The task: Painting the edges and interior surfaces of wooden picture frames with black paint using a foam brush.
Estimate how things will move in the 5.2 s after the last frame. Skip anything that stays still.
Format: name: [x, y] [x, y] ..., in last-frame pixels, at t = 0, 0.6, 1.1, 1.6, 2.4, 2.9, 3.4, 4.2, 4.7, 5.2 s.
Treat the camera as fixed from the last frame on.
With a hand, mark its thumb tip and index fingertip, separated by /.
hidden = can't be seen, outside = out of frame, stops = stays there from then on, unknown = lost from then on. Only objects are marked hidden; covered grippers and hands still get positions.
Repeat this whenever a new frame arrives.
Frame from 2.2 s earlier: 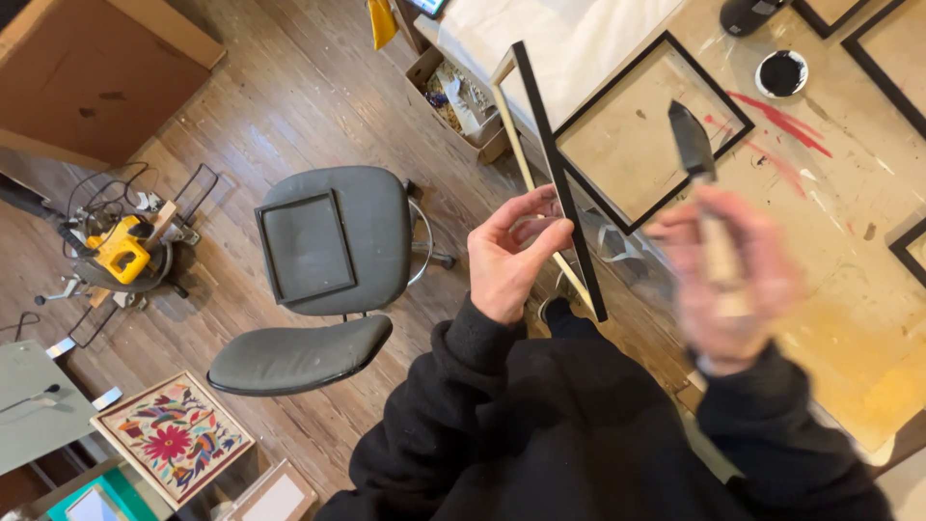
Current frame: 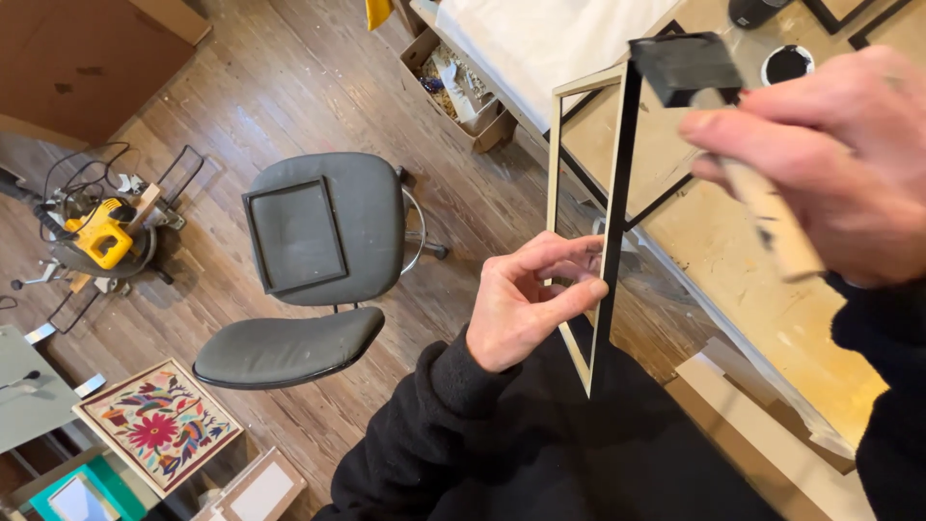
black-painted wooden picture frame: [595, 224] [581, 206] [568, 185] [564, 195] [561, 198] [559, 196] [552, 195] [549, 202] stops
foam brush with wooden handle: [723, 145] [688, 181] [655, 277] [652, 346] [673, 447] [723, 233] [682, 334] [677, 416] [677, 403] [722, 324]
left hand: [598, 291]/[603, 242] [595, 268]/[598, 215] [558, 224]/[576, 192] [520, 196]/[570, 193] [521, 195]/[562, 183] [523, 199]/[561, 184] [518, 195]/[559, 176] [514, 194]/[553, 175] stops
right hand: [693, 170]/[697, 127] [674, 211]/[660, 168] [660, 303]/[634, 266] [675, 368]/[634, 331] [682, 475]/[659, 429] [701, 244]/[720, 207] [677, 372]/[667, 316] [706, 450]/[677, 395] [728, 453]/[676, 380] [711, 338]/[703, 315]

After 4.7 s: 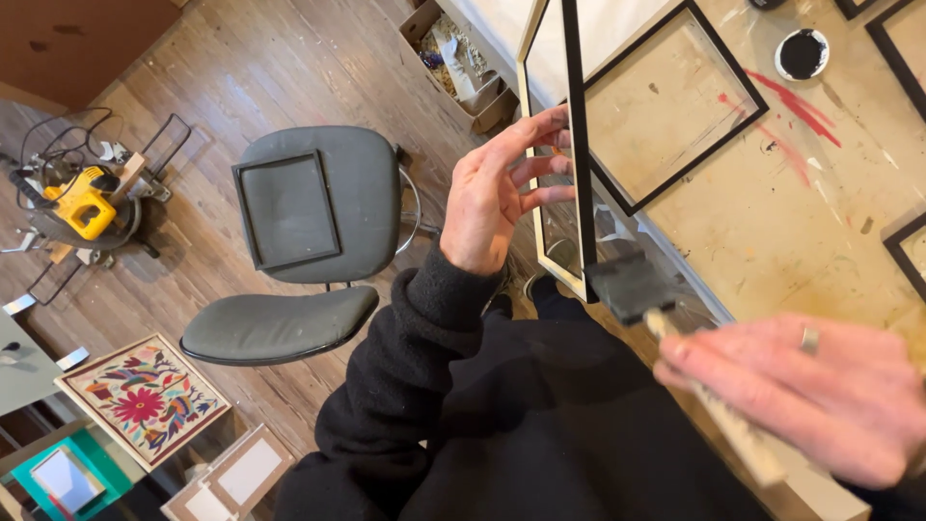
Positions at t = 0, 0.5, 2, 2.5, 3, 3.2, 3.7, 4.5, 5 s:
black-painted wooden picture frame: [557, 142] [553, 144] [573, 170] [572, 175] [569, 187] [597, 202] [725, 325] [727, 321] [736, 259]
foam brush with wooden handle: [680, 355] [732, 276] outside [708, 67] [734, 143] [766, 174] outside outside outside
left hand: [515, 129]/[559, 112] [513, 131]/[558, 116] [543, 163]/[587, 156] [549, 156]/[593, 152] [619, 169]/[651, 169] [687, 207]/[705, 209] [822, 347]/[830, 354] [721, 277]/[723, 304] [742, 184]/[731, 211]
right hand: [730, 407]/[683, 328] [720, 290]/[713, 266] outside [918, 58]/[894, 69] [619, 195]/[725, 135] [644, 212]/[763, 167] [805, 362]/[925, 374] [849, 389]/outside [829, 309]/outside

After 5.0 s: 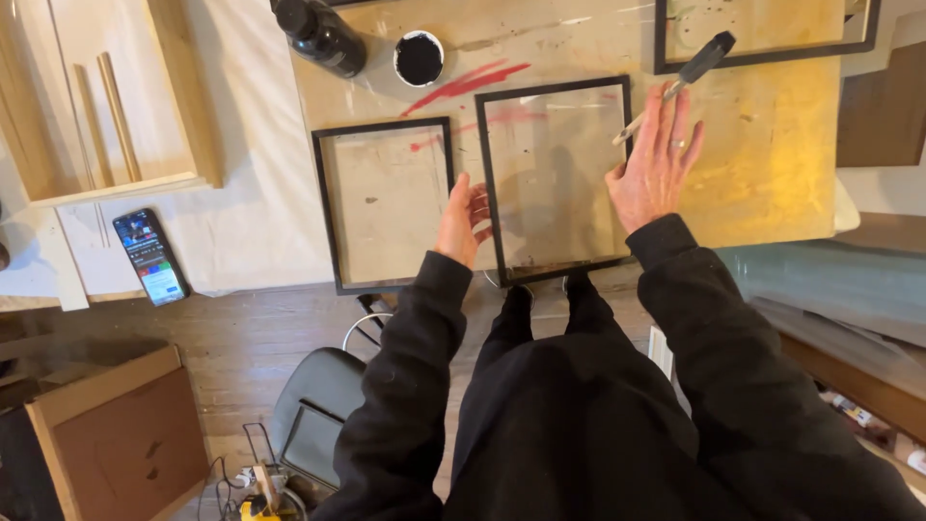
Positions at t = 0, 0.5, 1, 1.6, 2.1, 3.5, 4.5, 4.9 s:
foam brush with wooden handle: [673, 88] [620, 63] [416, 36] [398, 32] [418, 32] [666, 234] [665, 245] [655, 240]
left hand: [463, 178]/[490, 188] [493, 203]/[446, 175] [419, 338]/[410, 324] [431, 368]/[426, 362] [431, 367]/[427, 361] [296, 277]/[281, 264] [480, 398]/[474, 391] [482, 398]/[476, 392]
right hand: [624, 166]/[660, 89] [593, 117]/[609, 73] [408, 16]/[420, 18] [399, 13]/[403, 17] [416, 9]/[419, 13] [677, 222]/[671, 231] [666, 239]/[667, 238] [653, 234]/[654, 233]

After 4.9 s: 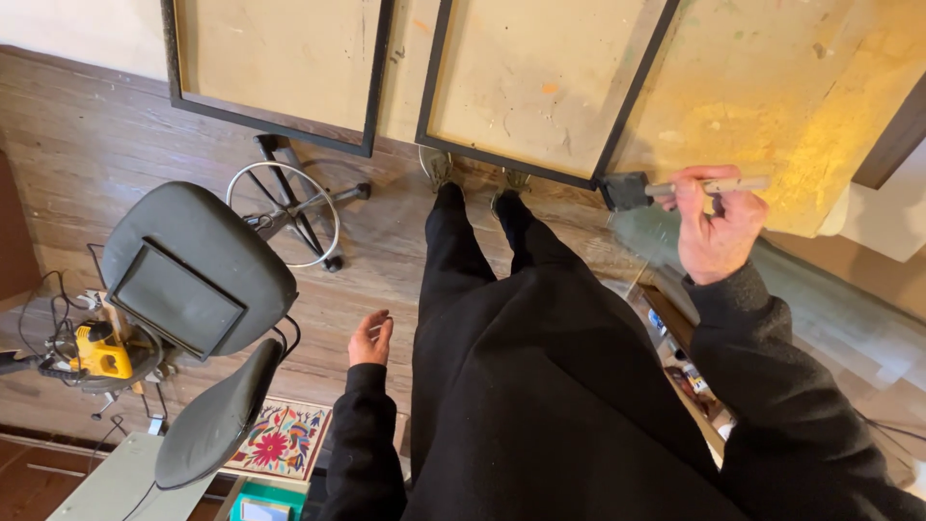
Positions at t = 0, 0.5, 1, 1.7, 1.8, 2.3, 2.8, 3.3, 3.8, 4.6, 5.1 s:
foam brush with wooden handle: [680, 188] [676, 169] [699, 115] [688, 139] [686, 135] [709, 105] [751, 41] [777, 9] outside outside outside
right hand: [685, 178]/[682, 177] [685, 156]/[675, 157] [707, 96]/[695, 118] [687, 124]/[686, 126] [687, 122]/[683, 126] [725, 82]/[716, 92] [762, 19]/[741, 46] outside/[767, 15] outside outside outside

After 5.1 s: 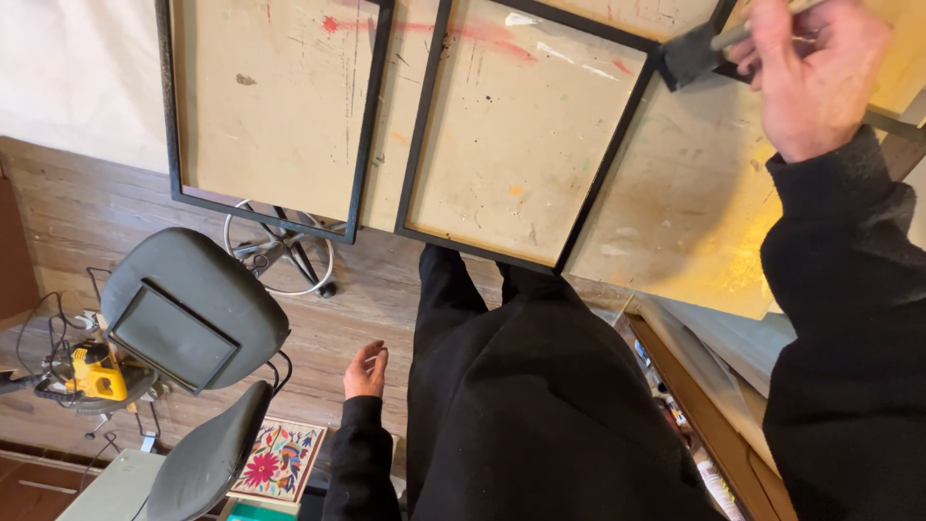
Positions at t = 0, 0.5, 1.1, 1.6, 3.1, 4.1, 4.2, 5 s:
foam brush with wooden handle: [741, 32] [757, 20] [780, 15] outside hidden hidden hidden outside
right hand: [774, 16]/[748, 31] outside/[777, 13] outside/[803, 10] outside outside outside outside outside

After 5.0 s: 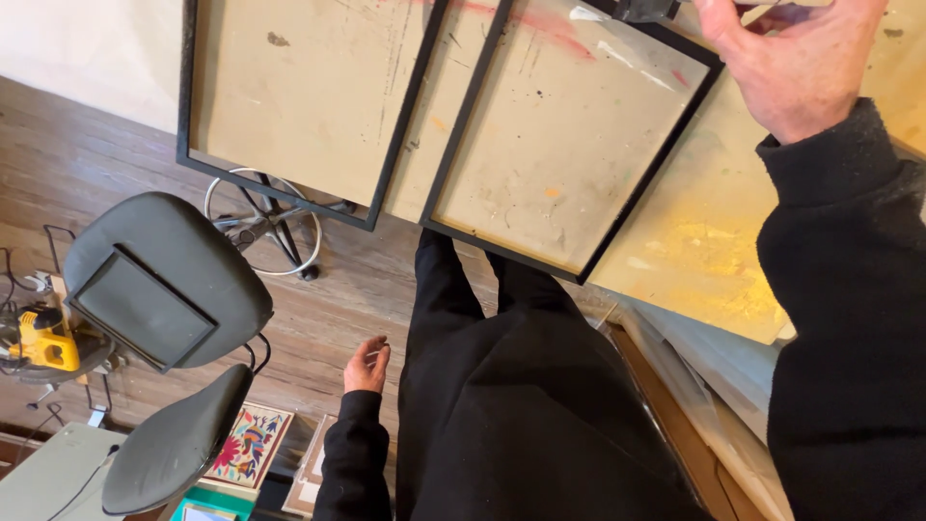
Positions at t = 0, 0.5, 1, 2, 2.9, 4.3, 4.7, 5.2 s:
foam brush with wooden handle: [702, 4] [752, 18] [720, 18] hidden [819, 43] hidden [785, 43] [853, 289]
left hand: [386, 348]/[383, 338] [388, 345]/[384, 335] [386, 350]/[381, 340] [384, 349]/[380, 338] [385, 347]/[381, 337] [376, 347]/[372, 338] [364, 334]/[361, 323] [314, 282]/[313, 271]
right hand: [726, 13]/[719, 17] [775, 32]/[788, 16] [725, 11]/[730, 10] unknown

